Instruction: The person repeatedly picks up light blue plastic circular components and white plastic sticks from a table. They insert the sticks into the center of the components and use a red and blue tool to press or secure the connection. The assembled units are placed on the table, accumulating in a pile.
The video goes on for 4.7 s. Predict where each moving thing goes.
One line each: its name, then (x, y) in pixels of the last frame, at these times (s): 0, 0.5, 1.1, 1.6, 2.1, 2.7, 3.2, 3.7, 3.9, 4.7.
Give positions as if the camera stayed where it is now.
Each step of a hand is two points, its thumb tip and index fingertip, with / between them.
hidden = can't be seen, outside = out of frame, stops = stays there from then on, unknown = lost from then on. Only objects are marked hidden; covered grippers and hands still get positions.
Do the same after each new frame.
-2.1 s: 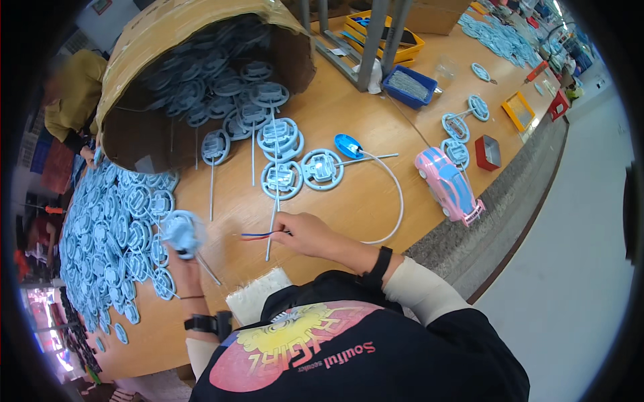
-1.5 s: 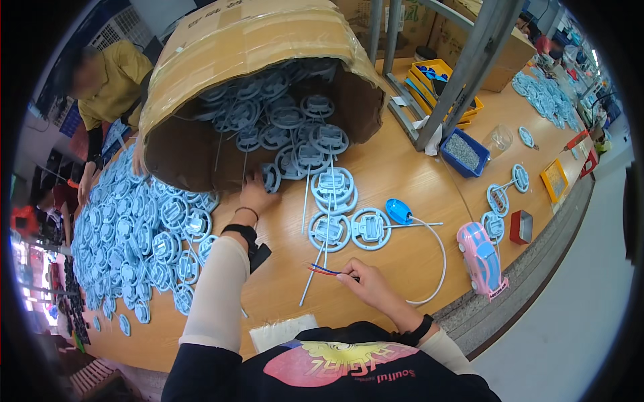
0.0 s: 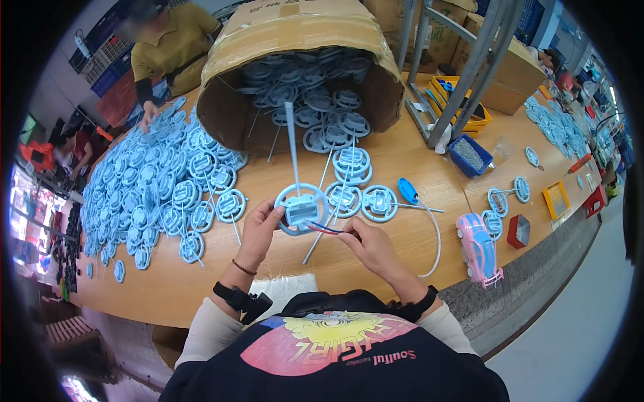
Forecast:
red and blue test leads on white cable: (330, 230) (328, 236) (313, 242) (312, 233) (332, 230) (357, 214) (349, 219) (347, 223) (339, 223) (319, 253)
light blue steering-wheel remote with antenna: (302, 209) (314, 224) (313, 227) (310, 217) (212, 178) hidden hidden hidden hidden hidden
light blue steering-wheel remote with antenna: (342, 199) (342, 199) (342, 199) (342, 199) (342, 199) (344, 200) (313, 241) (288, 219) (318, 230) (288, 241)
left hand: (282, 209)/(287, 201) (292, 218)/(298, 215) (275, 219)/(295, 218) (273, 209)/(289, 208) (206, 188)/(225, 178) (344, 224)/(335, 190) (315, 256)/(304, 226) (289, 215)/(282, 216) (313, 225)/(317, 223) (272, 236)/(278, 230)
right hand: (343, 235)/(349, 234) (341, 240)/(349, 237) (325, 245)/(332, 242) (321, 240)/(329, 238) (342, 237)/(349, 238) (365, 227)/(369, 229) (353, 232)/(357, 231) (348, 243)/(352, 238) (336, 242)/(340, 235) (339, 257)/(346, 255)

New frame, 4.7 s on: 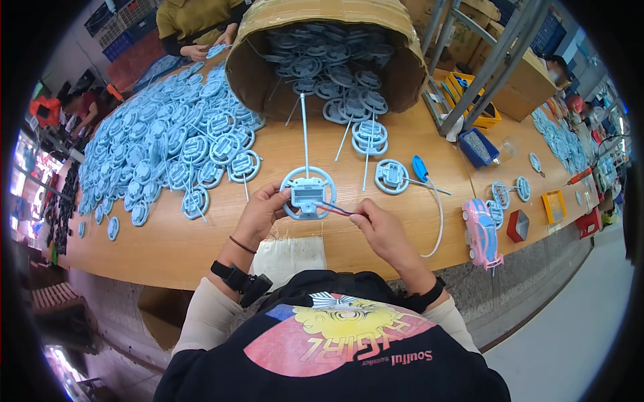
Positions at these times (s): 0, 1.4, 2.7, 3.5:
red and blue test leads on white cable: (336, 210) (317, 218) (376, 213) (348, 211)
light blue steering-wheel remote with antenna: (307, 194) (305, 207) hidden hidden
light blue steering-wheel remote with antenna: (391, 177) (391, 177) (343, 247) (332, 200)
left hand: (289, 189)/(295, 185) (279, 193)/(296, 192) (340, 242)/(336, 236) (308, 190)/(313, 187)
right hand: (356, 215)/(362, 215) (334, 223)/(341, 221) (389, 223)/(393, 224) (364, 215)/(372, 213)

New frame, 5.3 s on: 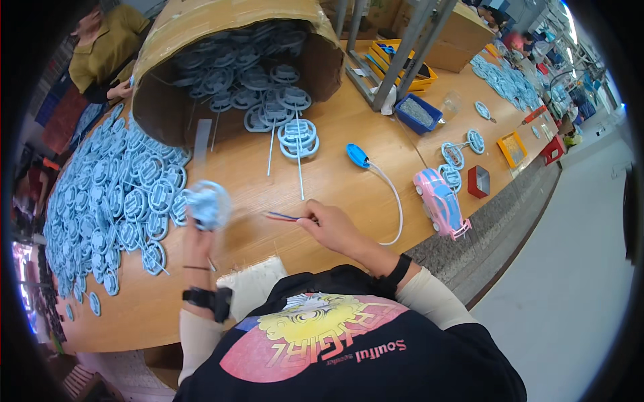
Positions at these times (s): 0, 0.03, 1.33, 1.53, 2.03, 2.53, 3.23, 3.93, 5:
red and blue test leads on white cable: (287, 217) (288, 214) (323, 189) (323, 189) (305, 190) (328, 161) (293, 213) stops
light blue steering-wheel remote with antenna: (206, 205) (185, 196) hidden hidden hidden hidden hidden hidden hidden
light blue steering-wheel remote with antenna: (297, 134) (297, 134) (295, 135) (291, 137) (294, 210) (298, 182) (277, 203) (278, 205) (134, 175)
left hand: (183, 206)/(197, 197) (166, 204)/(178, 193) (288, 138)/(277, 136) (282, 144)/(271, 137) (278, 207)/(290, 194) (283, 201)/(290, 190) (253, 198)/(259, 192) (252, 204)/(260, 197) (136, 189)/(152, 171)
right hand: (299, 222)/(306, 218) (302, 220)/(309, 216) (333, 199)/(335, 198) (335, 198)/(337, 196) (310, 205)/(313, 199) (325, 181)/(320, 190) (310, 216)/(315, 213) stops

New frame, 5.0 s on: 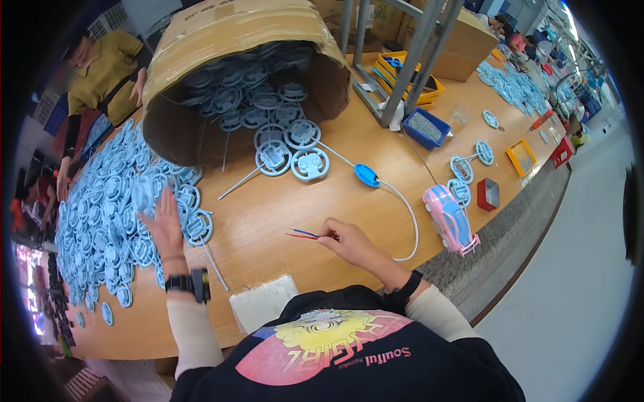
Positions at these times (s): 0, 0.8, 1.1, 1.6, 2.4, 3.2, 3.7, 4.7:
red and blue test leads on white cable: (307, 235) (321, 208) (329, 193) (317, 212) (301, 235) (297, 236) (294, 237) (327, 208)
light blue steering-wheel remote with antenna: (273, 158) (298, 226) (305, 216) (279, 212) (289, 229) (285, 224) (282, 226) hidden
left hand: (149, 209)/(164, 192) (296, 228)/(295, 199) (276, 214)/(259, 191) (266, 217)/(270, 205) (266, 228)/(271, 217) (262, 228)/(269, 217) (258, 227)/(278, 216) (327, 182)/(317, 159)
right hand: (320, 242)/(324, 238) (323, 222)/(325, 218) (327, 209)/(327, 213) (332, 222)/(336, 218) (319, 242)/(325, 237) (312, 242)/(319, 236) (309, 243)/(316, 237) (337, 218)/(342, 218)

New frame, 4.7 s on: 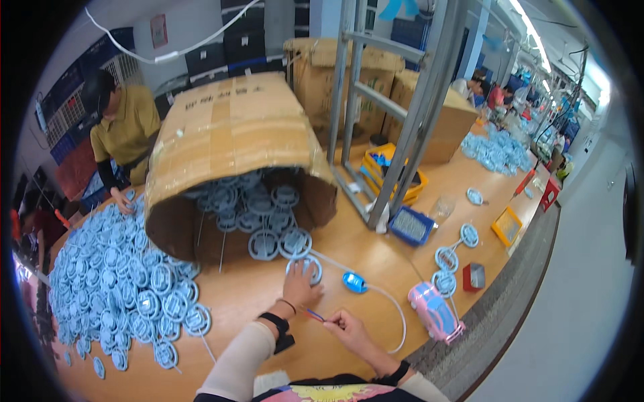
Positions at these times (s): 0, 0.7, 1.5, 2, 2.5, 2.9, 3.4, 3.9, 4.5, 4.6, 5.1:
red and blue test leads on white cable: (315, 316) (296, 345) (304, 363) (296, 359) (306, 335) (316, 332) (309, 334) (306, 355) (300, 361) (296, 360) (297, 351)
light blue steering-wheel remote with antenna: (304, 269) (258, 329) (288, 344) (281, 344) hidden hidden hidden hidden hidden hidden hidden
light blue steering-wheel remote with antenna: (295, 243) (295, 243) (295, 243) (295, 243) (295, 243) (297, 256) (291, 322) (295, 342) (288, 348) (286, 347) (128, 282)
left hand: (315, 286)/(305, 264) (247, 324)/(250, 322) (263, 337)/(272, 330) (255, 335)/(271, 328) (203, 271)/(211, 263) (293, 268)/(296, 237) (275, 314)/(278, 316) (275, 337)/(282, 329) (261, 336)/(280, 331) (261, 337)/(278, 333) (144, 299)/(134, 294)
right hand: (324, 325)/(328, 324) (310, 339)/(316, 335) (312, 351)/(319, 347) (302, 354)/(307, 348) (317, 339)/(321, 335) (324, 339)/(330, 337) (319, 335)/(326, 332) (318, 350)/(323, 346) (309, 356)/(315, 351) (306, 356)/(312, 351) (313, 349)/(314, 344)

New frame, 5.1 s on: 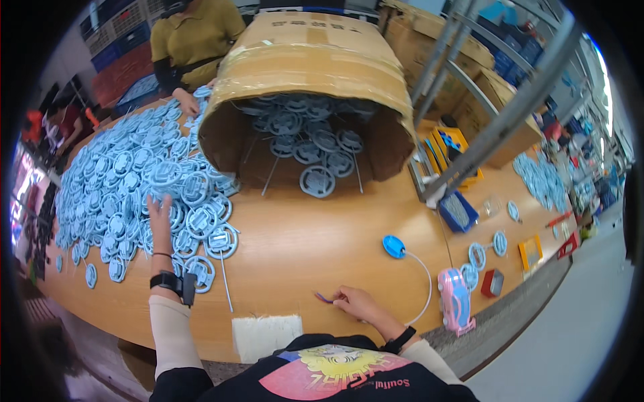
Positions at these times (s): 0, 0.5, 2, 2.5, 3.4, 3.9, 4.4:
red and blue test leads on white cable: (324, 298) (317, 322) (317, 322) (317, 322) (343, 321) (373, 253) (358, 266)
large cardboard box: (308, 103) (308, 103) (318, 106) (316, 116) stops
light blue steering-wheel remote with antenna: hidden hidden (259, 283) (259, 283) (258, 290) (350, 277) (315, 265)
left hand: (174, 202)/(163, 195) (231, 234)/(216, 217) (237, 197)/(238, 199) (241, 269)/(234, 258) (248, 294)/(248, 281) (318, 291)/(316, 279) (299, 276)/(306, 268)
right hand: (336, 302)/(338, 296) (296, 96)/(280, 113) (313, 69)/(319, 82) (357, 270)/(365, 269) (362, 327)/(360, 317) (370, 276)/(368, 271) (372, 282)/(370, 277)

